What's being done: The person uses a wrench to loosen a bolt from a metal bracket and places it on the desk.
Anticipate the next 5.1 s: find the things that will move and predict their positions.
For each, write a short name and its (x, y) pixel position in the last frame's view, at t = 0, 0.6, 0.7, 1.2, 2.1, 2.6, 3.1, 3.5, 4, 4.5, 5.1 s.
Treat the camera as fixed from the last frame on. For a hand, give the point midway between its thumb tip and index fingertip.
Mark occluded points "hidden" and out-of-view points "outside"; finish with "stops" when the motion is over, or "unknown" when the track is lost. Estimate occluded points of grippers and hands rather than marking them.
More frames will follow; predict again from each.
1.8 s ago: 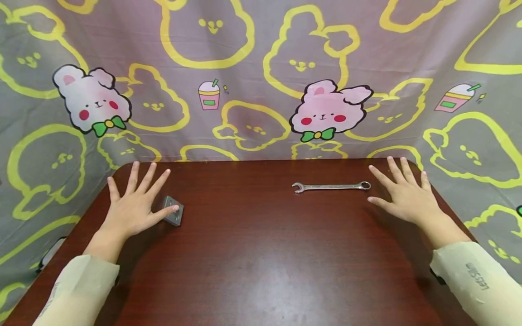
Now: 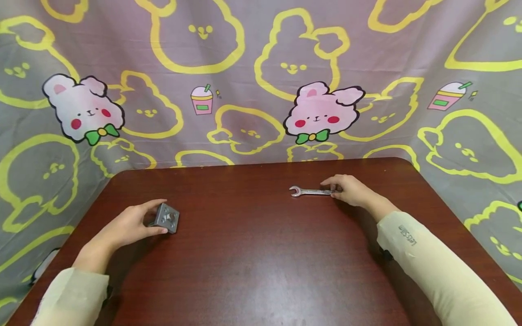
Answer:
gray square metal bracket with bolt: (167, 218) (168, 218) (168, 217) (173, 223) (202, 212) (225, 207) (242, 206) (250, 196) (258, 190) (265, 207) (270, 234)
silver combination wrench: (326, 192) (326, 193) (326, 193) (326, 192) (317, 189) (308, 195) (303, 208) (299, 206) (298, 205) (301, 205) (301, 213)
left hand: (166, 217) (169, 217) (170, 218) (176, 224) (204, 213) (226, 209) (243, 208) (253, 199) (262, 193) (268, 209) (272, 234)
right hand: (327, 190) (326, 196) (326, 196) (326, 193) (315, 191) (306, 197) (300, 209) (298, 208) (297, 206) (300, 207) (302, 212)

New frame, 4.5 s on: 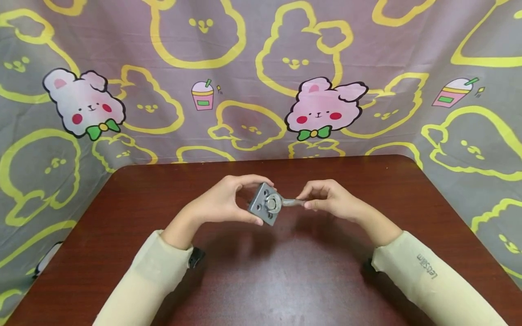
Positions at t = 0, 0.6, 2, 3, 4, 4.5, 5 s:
gray square metal bracket with bolt: (265, 204) (269, 231) (266, 171) (267, 225) (264, 175) (263, 168) (265, 170)
silver combination wrench: (301, 203) (301, 210) (301, 192) (299, 207) (313, 182) (301, 188) (299, 189)
left hand: (268, 206) (272, 231) (267, 172) (270, 227) (265, 178) (266, 168) (267, 170)
right hand: (301, 204) (302, 210) (301, 194) (299, 209) (312, 183) (300, 189) (298, 190)

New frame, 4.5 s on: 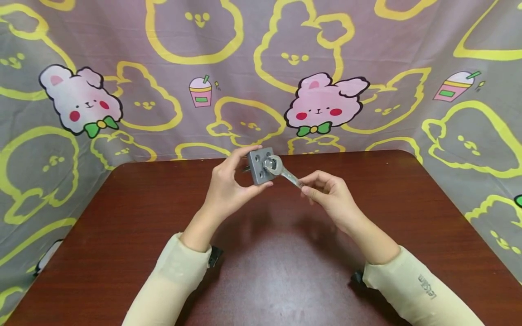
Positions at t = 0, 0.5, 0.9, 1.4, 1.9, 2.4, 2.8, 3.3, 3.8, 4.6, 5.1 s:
gray square metal bracket with bolt: (263, 166) (264, 168) (266, 179) (270, 207) (267, 228) (266, 182) (262, 166) (265, 170) (270, 202) (266, 222) (263, 175)
silver combination wrench: (301, 186) (299, 187) (301, 190) (303, 197) (303, 204) (312, 184) (311, 183) (302, 186) (306, 196) (313, 193) (313, 186)
left hand: (265, 166) (267, 168) (269, 183) (272, 210) (270, 229) (267, 185) (263, 169) (266, 172) (272, 204) (270, 224) (264, 177)
right hand: (300, 187) (298, 188) (300, 190) (301, 199) (300, 206) (311, 185) (308, 183) (301, 186) (302, 198) (310, 198) (310, 186)

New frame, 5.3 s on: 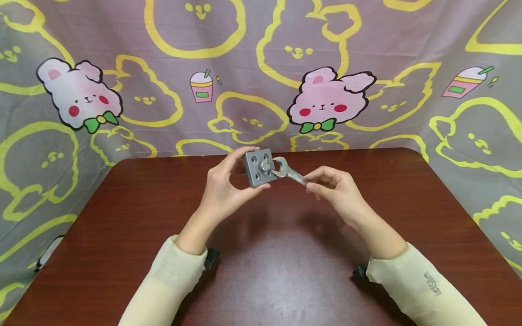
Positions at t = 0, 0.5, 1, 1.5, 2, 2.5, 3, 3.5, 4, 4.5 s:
gray square metal bracket with bolt: (260, 168) (263, 171) (269, 188) (269, 229) (268, 226) (266, 176) (267, 176) (270, 204) (275, 216) (270, 190)
silver combination wrench: (308, 183) (302, 184) (304, 188) (305, 200) (315, 194) (316, 181) (303, 183) (302, 189) (301, 183) (317, 172)
left hand: (263, 168) (265, 173) (271, 191) (274, 233) (271, 228) (267, 178) (269, 179) (273, 207) (278, 218) (272, 193)
right hand: (305, 183) (300, 183) (301, 189) (301, 207) (311, 197) (314, 182) (301, 183) (299, 190) (298, 188) (312, 173)

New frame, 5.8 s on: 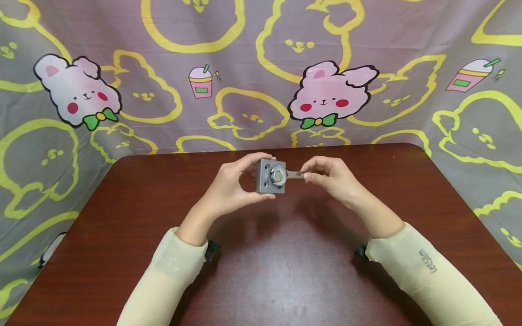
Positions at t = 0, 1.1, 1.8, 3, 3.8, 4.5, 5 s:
gray square metal bracket with bolt: (271, 176) (274, 217) (267, 169) (267, 175) (271, 221) (265, 171) (262, 162)
silver combination wrench: (306, 175) (306, 185) (316, 177) (302, 176) (300, 189) (312, 168) (301, 171)
left hand: (273, 180) (277, 220) (269, 171) (270, 178) (273, 223) (266, 174) (264, 163)
right hand: (302, 175) (303, 187) (313, 176) (298, 176) (294, 193) (308, 167) (297, 169)

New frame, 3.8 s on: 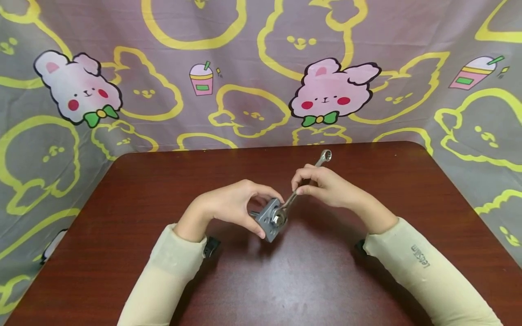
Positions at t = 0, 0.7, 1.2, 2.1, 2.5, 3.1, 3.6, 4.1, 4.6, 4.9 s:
gray square metal bracket with bolt: (272, 219) (266, 169) (263, 160) (265, 165) (265, 185) (266, 207) (263, 167) (263, 163) stops
silver combination wrench: (301, 187) (313, 167) (302, 169) (297, 172) (299, 176) (302, 186) (311, 179) (303, 180) (296, 177) (294, 180)
left hand: (274, 221) (267, 172) (265, 161) (267, 166) (268, 188) (269, 208) (265, 170) (266, 162) stops
right hand: (295, 191) (309, 165) (298, 167) (293, 171) (295, 175) (298, 185) (307, 177) (299, 176) (293, 175) (290, 177)

